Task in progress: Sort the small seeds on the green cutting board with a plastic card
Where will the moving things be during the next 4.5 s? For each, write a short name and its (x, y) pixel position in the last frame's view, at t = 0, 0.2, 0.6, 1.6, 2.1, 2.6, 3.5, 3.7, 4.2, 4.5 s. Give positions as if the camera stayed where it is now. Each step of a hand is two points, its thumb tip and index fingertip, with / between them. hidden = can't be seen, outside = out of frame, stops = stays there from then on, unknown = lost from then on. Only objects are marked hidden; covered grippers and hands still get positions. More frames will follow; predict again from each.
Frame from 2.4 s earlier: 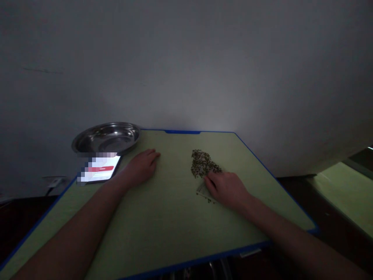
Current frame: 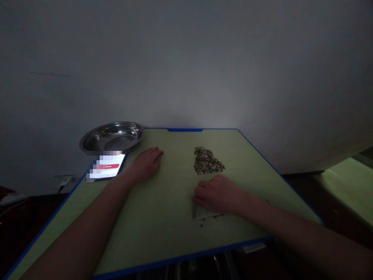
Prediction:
clear plastic card: (205, 212) (210, 215) (207, 223) (200, 245) (224, 225) (217, 226) (223, 150) (224, 154) (219, 155) (217, 157)
right hand: (193, 198)/(202, 197) (202, 198)/(209, 200) (198, 203)/(205, 206) (188, 229)/(199, 227) (218, 203)/(225, 214) (213, 204)/(221, 216) (221, 138)/(225, 149) (223, 143)/(226, 152) (220, 148)/(218, 151) (220, 151)/(216, 150)

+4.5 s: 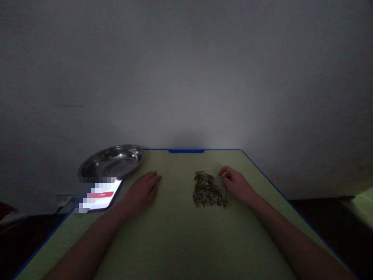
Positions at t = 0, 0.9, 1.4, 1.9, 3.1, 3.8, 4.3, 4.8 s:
clear plastic card: (220, 184) (221, 184) (216, 185) (208, 179) (199, 178) (194, 175) (180, 182) (173, 206)
pile of small seeds: (207, 192) (207, 192) (207, 193) (205, 194) (200, 196) (199, 195) (188, 199) (170, 215)
left hand: (156, 185)/(160, 177) (156, 186)/(160, 177) (156, 187)/(161, 178) (155, 187)/(161, 178) (156, 188)/(163, 180) (152, 181)/(158, 177) (150, 178)/(157, 175) (145, 175)/(154, 172)
right hand: (224, 178)/(219, 176) (220, 175)/(221, 174) (215, 174)/(216, 174) (210, 169)/(209, 171) (200, 167)/(198, 168) (194, 167)/(194, 168) (176, 173)/(182, 172) (165, 197)/(175, 193)

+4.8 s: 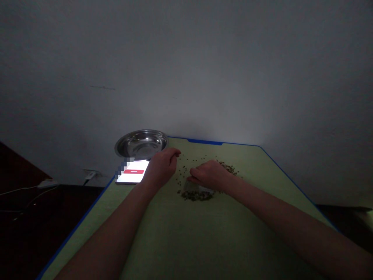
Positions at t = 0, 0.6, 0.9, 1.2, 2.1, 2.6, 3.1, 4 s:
clear plastic card: (196, 187) (208, 175) (219, 154) (219, 150) (184, 156) (180, 169) (187, 198) (210, 154)
pile of small seeds: (206, 191) (215, 194) (215, 194) (215, 194) (215, 194) (204, 199) (206, 201) (219, 190)
left hand: (173, 156)/(180, 154) (168, 154)/(177, 155) (163, 154)/(170, 159) (161, 154)/(168, 158) (158, 152)/(165, 159) stops
right hand: (189, 178)/(196, 177) (207, 168)/(215, 172) (219, 144)/(222, 150) (217, 142)/(220, 146) (179, 148)/(185, 148) (172, 163)/(177, 160) (178, 193)/(185, 185) (205, 150)/(209, 148)

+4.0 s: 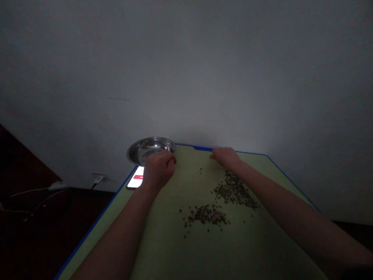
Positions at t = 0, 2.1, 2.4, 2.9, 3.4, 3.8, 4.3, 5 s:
clear plastic card: (216, 162) (189, 205) (181, 212) (209, 220) (187, 233) (218, 229) (253, 216) (261, 215)
pile of small seeds: (226, 198) (235, 192) (236, 194) (235, 192) (237, 192) (235, 195) (232, 197) (232, 197)
left hand: (169, 160)/(175, 164) (132, 172)/(138, 171) (164, 170)/(169, 173) (188, 169)/(189, 173) (184, 171)/(188, 174) stops
right hand: (212, 157)/(216, 156) (201, 200)/(194, 204) (188, 209)/(182, 212) (217, 228)/(208, 232) (194, 237)/(191, 238) (225, 244)/(216, 243) (256, 210)/(245, 203) (264, 210)/(252, 202)

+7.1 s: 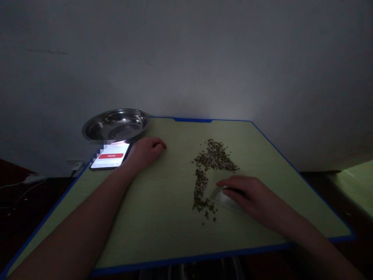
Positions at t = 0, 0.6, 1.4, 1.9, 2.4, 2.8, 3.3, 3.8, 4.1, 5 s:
clear plastic card: (224, 199) (227, 213) (231, 218) (226, 219) (220, 212) (214, 212) (212, 216) (210, 234) (210, 240) (229, 202)
right hand: (226, 191)/(216, 187) (227, 203)/(217, 199) (231, 212)/(219, 205) (229, 211)/(216, 203) (223, 205)/(212, 199) (216, 205)/(204, 201) (212, 207)/(202, 203) (208, 224)/(197, 224) (208, 231)/(198, 231) (232, 199)/(231, 201)

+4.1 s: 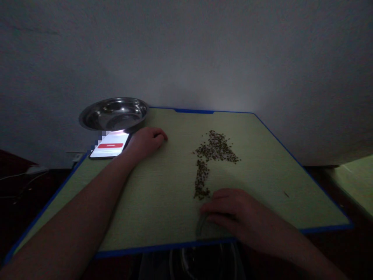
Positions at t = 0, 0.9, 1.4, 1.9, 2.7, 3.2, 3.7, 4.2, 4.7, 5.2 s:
clear plastic card: (210, 227) (229, 191) (198, 201) (218, 158) (225, 133) (148, 139) (187, 118) (188, 133) (185, 166) (213, 153)
left hand: (161, 138)/(167, 139) (161, 138)/(166, 140) (160, 138)/(166, 140) (160, 137)/(165, 140) (141, 119)/(150, 120) (123, 114)/(135, 115) (136, 119)/(145, 120) (140, 129)/(154, 123) (151, 136)/(160, 140) (154, 143)/(163, 147)
right hand: (208, 218)/(198, 218) (233, 188)/(231, 190) (199, 193)/(198, 195) (216, 151)/(217, 155) (229, 132)/(226, 132) (150, 133)/(143, 136) (191, 119)/(185, 119) (190, 130)/(186, 130) (185, 160)/(176, 164) (215, 148)/(209, 150)

